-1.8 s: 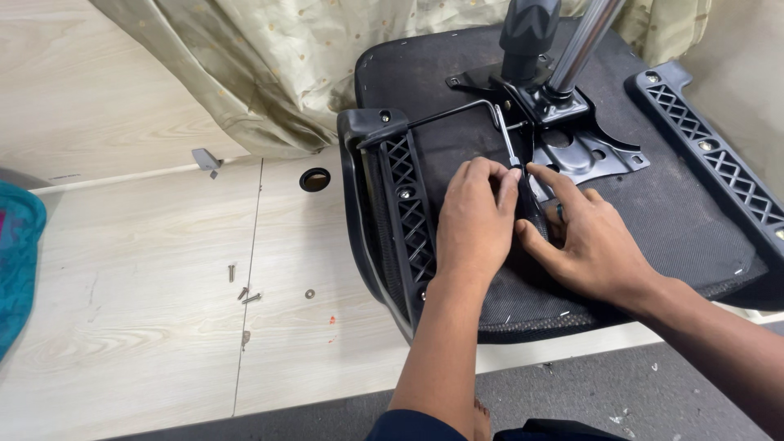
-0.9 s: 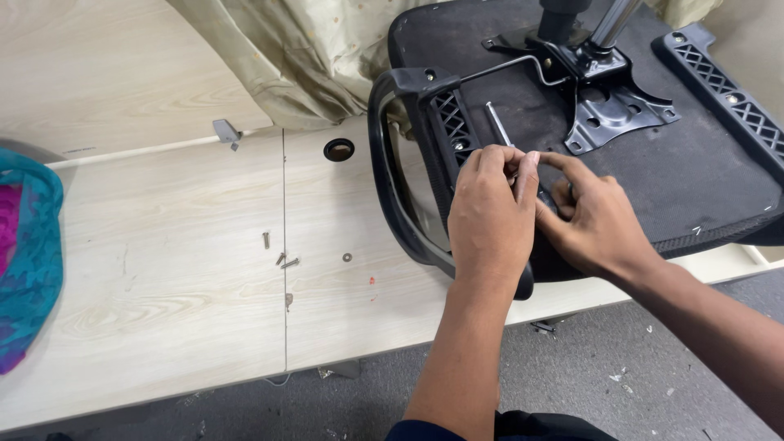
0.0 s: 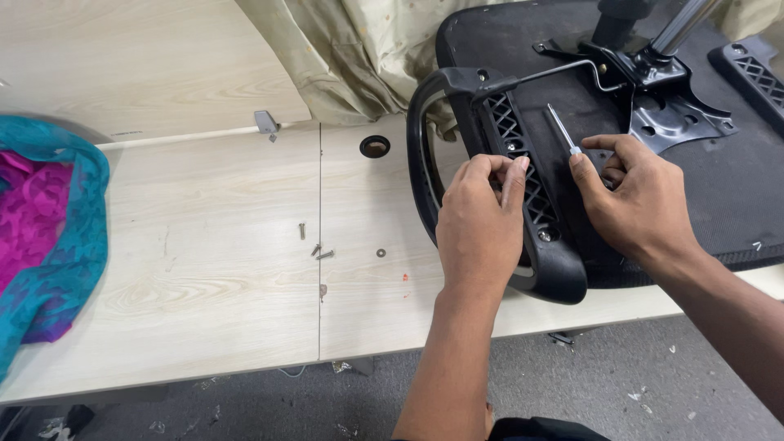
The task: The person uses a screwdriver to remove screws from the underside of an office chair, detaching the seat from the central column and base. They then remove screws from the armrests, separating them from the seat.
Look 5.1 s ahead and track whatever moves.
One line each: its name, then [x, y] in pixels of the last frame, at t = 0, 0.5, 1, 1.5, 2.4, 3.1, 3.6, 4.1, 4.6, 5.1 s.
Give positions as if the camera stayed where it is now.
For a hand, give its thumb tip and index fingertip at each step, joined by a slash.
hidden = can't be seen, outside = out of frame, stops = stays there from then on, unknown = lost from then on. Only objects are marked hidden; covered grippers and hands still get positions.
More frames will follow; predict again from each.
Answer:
black-handled screwdriver: [576, 152] [608, 139] stops
small metal screw: hidden hidden hidden [360, 173] [318, 221] [305, 243] [307, 248] [314, 243] stops
left hand: [528, 161]/[516, 182] [524, 150]/[515, 162] [448, 141]/[451, 149] [352, 173]/[345, 160] [300, 217]/[295, 203] [307, 236]/[310, 233] [296, 245]/[301, 239] [300, 241]/[302, 233] [302, 243]/[300, 236] [310, 246]/[319, 248]
right hand: [577, 163]/[592, 149] [537, 151]/[533, 143] [457, 151]/[453, 150] [366, 177]/[369, 172] [316, 220]/[323, 224] [336, 238]/[343, 236] [334, 242]/[346, 238] [320, 245]/[335, 229] [321, 252]/[339, 236] [343, 245]/[349, 241]

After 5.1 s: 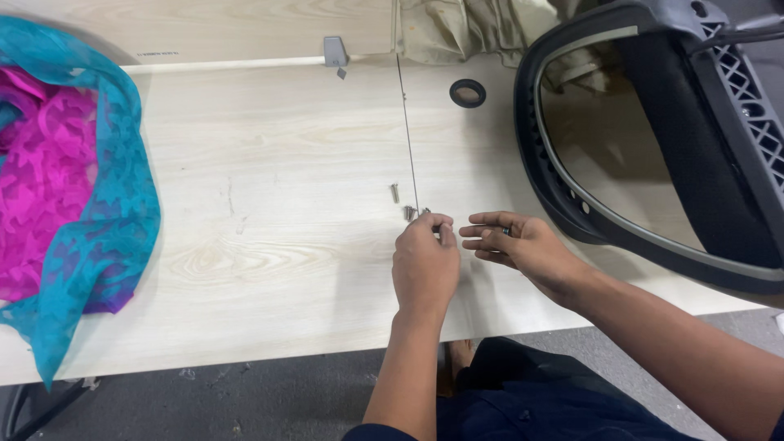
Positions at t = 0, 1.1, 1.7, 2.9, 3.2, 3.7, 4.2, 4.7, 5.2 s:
left hand: [446, 230]/[449, 231] [632, 280]/[626, 248] [773, 322]/[732, 294] outside outside outside outside outside outside
right hand: [484, 231]/[474, 223] [701, 324]/[656, 307] outside outside outside outside outside outside outside

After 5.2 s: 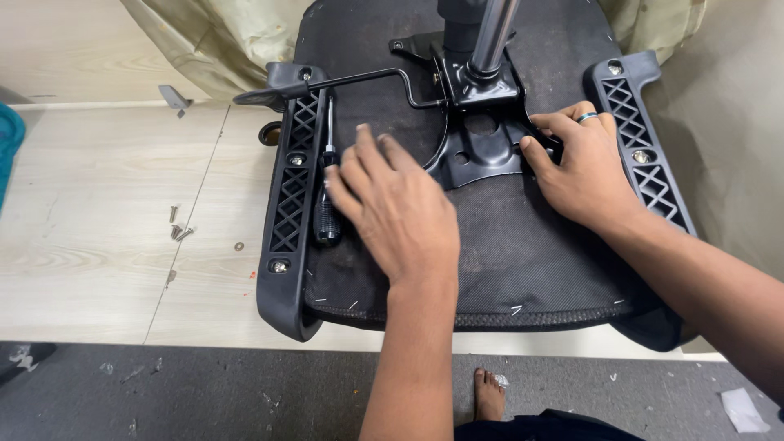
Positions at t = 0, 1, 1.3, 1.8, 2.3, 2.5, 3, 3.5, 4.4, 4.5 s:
chair base with gas column and metal seat plate: [483, 86] [483, 86] [483, 86] [483, 86] [483, 86] [483, 86] [487, 90] [486, 83] [490, 40] [490, 42]
left hand: [419, 182]/[379, 141] [442, 123]/[434, 140] [444, 126]/[437, 144] [444, 146]/[420, 156] [454, 175]/[419, 164] [439, 170]/[418, 164] [444, 152]/[426, 169] [458, 132]/[456, 170] [426, 47]/[528, 47] [429, 49]/[529, 49]
right hand: [525, 144]/[533, 121] [527, 131]/[521, 120] [527, 138]/[524, 129] [515, 124]/[529, 130] [518, 132]/[537, 140] [519, 134]/[539, 144] [521, 134]/[542, 156] [523, 128]/[542, 159] [531, 91]/[573, 136] [531, 93]/[582, 132]

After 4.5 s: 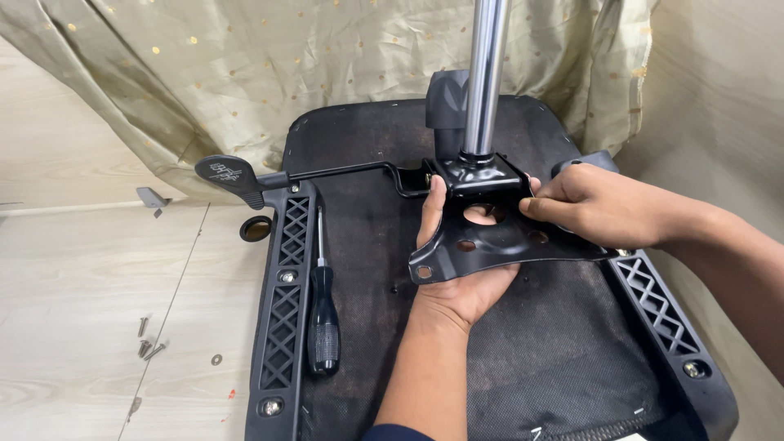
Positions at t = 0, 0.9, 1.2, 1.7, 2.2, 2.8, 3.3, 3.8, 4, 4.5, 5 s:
chair base with gas column and metal seat plate: [478, 165] [482, 169] [484, 174] [500, 191] [505, 246] [471, 327] [475, 351] [532, 392] outside outside outside
left hand: [425, 177]/[515, 174] [438, 188]/[513, 179] [465, 207]/[516, 193] [496, 244]/[524, 246] [496, 303]/[529, 296] [466, 369]/[506, 364] [471, 396]/[513, 388] outside/[566, 429] outside outside outside
right hand: [519, 206]/[572, 240] [451, 83]/[456, 115] [445, 81]/[477, 125] [463, 90]/[486, 130] [463, 134]/[485, 181] [413, 187]/[449, 253] [416, 214]/[447, 281] [465, 239]/[510, 316] [502, 289]/[555, 375] outside outside

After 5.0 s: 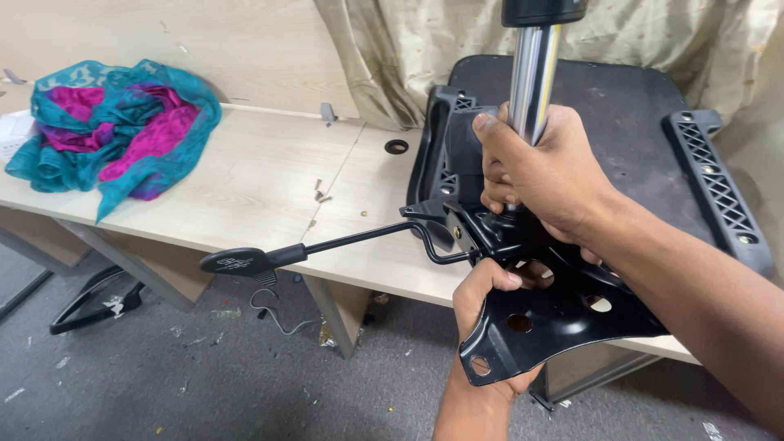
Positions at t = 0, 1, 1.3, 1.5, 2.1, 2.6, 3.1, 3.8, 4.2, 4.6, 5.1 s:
chair base with gas column and metal seat plate: [514, 220] [283, 204] [272, 179] [273, 161] [267, 127] [235, 124] [225, 132] [206, 115] [200, 103] [186, 90] [199, 96]
left hand: [509, 272]/[542, 270] [292, 254]/[322, 248] [278, 221]/[305, 217] [276, 202]/[301, 199] [271, 165]/[294, 160] [252, 172]/[243, 169] [241, 179]/[237, 176] [206, 144]/[224, 147] [184, 124]/[215, 120] [179, 121]/[204, 109] [197, 130]/[233, 120]
right hand: [477, 120]/[506, 156] [242, 132]/[257, 156] [237, 118]/[249, 136] [243, 106]/[253, 122] [244, 79]/[251, 92] [212, 72]/[213, 83] [200, 80]/[198, 92] [197, 73]/[198, 88] [194, 74]/[207, 94] [185, 32]/[197, 42] [183, 26]/[199, 39]

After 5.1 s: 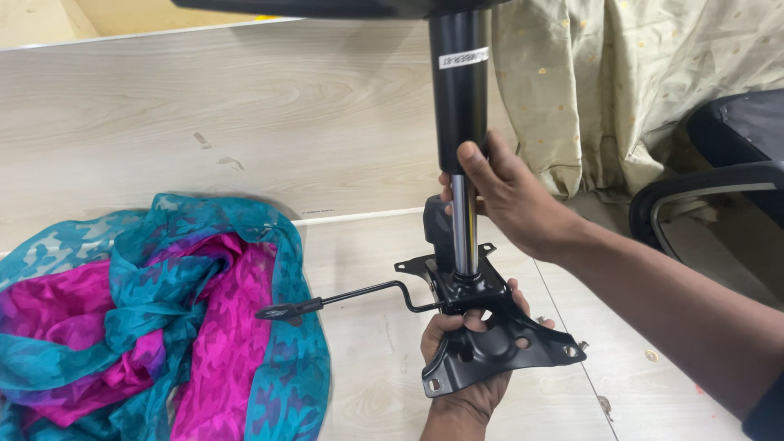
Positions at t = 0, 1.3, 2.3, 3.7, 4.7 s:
chair base with gas column and metal seat plate: [466, 260] [427, 277] [411, 280] [406, 292] [392, 299]
left hand: [451, 318]/[503, 281] [412, 362]/[427, 318] [342, 381]/[400, 325] [385, 361]/[392, 357] [377, 379]/[385, 375]
right hand: [467, 144]/[450, 156] [385, 177]/[400, 182] [368, 200]/[394, 197] [360, 234]/[381, 246] [346, 246]/[390, 225]

